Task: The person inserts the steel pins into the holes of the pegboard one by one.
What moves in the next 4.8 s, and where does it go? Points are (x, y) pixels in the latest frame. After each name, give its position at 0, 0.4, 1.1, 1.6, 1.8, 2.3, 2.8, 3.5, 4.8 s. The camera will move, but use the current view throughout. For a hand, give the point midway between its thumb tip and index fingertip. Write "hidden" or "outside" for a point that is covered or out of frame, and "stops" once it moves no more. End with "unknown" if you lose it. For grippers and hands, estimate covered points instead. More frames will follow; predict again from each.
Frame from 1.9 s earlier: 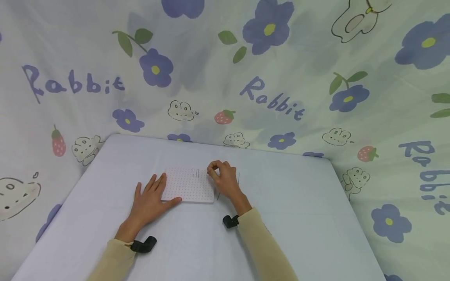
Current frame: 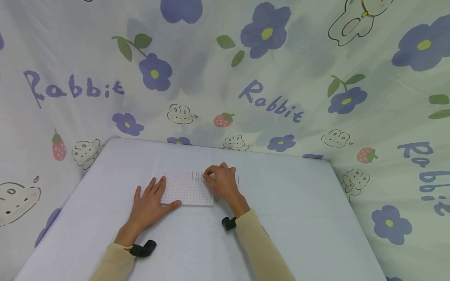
thin steel pin: (238, 181) (238, 181) (238, 181) (239, 182) (239, 184) (239, 184) (239, 185) (239, 184) (219, 172)
right hand: (196, 177) (211, 171) (231, 180) (233, 182) (233, 183) (234, 185) (235, 185) (236, 185) (207, 176)

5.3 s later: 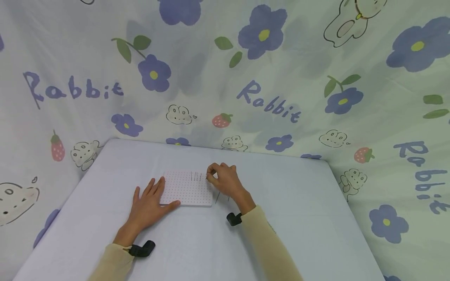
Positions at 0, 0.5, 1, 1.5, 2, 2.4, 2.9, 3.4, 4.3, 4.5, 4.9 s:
right hand: (200, 176) (198, 177) (197, 178) (197, 179) (204, 180) (220, 180) (226, 184) (228, 186) (231, 191) (232, 192) (233, 195)

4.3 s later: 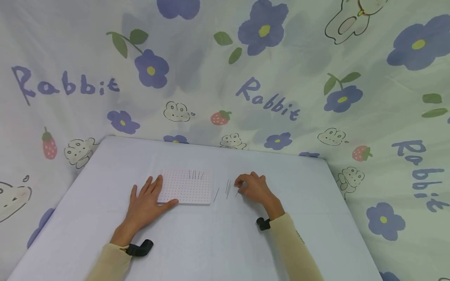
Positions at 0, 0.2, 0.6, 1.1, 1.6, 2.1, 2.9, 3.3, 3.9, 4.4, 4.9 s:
thin steel pin: (236, 193) (236, 193) (236, 192) (237, 193) (237, 193) (235, 184) (210, 178) (206, 178) stops
right hand: (230, 189) (230, 190) (231, 193) (232, 193) (232, 193) (224, 187) (203, 177) (199, 178) (198, 178) (198, 178) (210, 177)

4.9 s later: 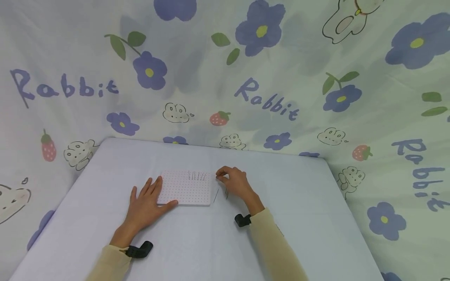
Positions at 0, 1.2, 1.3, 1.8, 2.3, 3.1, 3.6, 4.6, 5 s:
thin steel pin: (227, 196) (227, 196) (227, 196) (228, 195) (228, 195) (229, 195) (229, 195) (231, 194) (224, 182)
right hand: (209, 178) (224, 190) (224, 191) (224, 193) (225, 193) (223, 194) (222, 196) (222, 198) (213, 188)

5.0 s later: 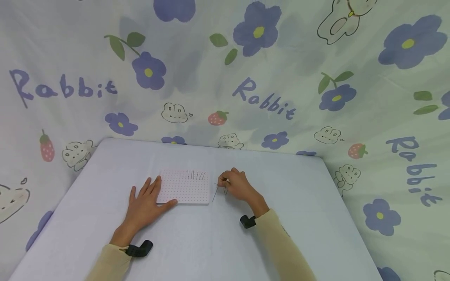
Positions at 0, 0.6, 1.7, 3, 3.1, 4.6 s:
thin steel pin: (223, 181) (210, 175) (207, 175) stops
right hand: (211, 187) (202, 173) (202, 176) (221, 189) (221, 189) (222, 193)

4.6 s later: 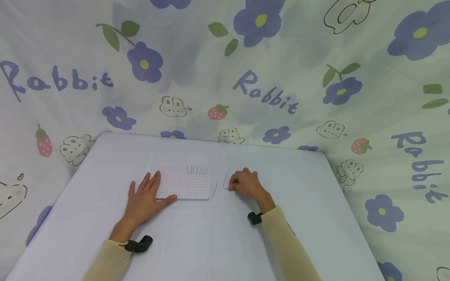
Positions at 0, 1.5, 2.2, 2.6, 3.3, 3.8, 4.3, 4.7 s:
thin steel pin: (229, 189) (209, 172) stops
right hand: (222, 189) (202, 171) (200, 173) (201, 174) (216, 176) (217, 180) (219, 183) (220, 184)

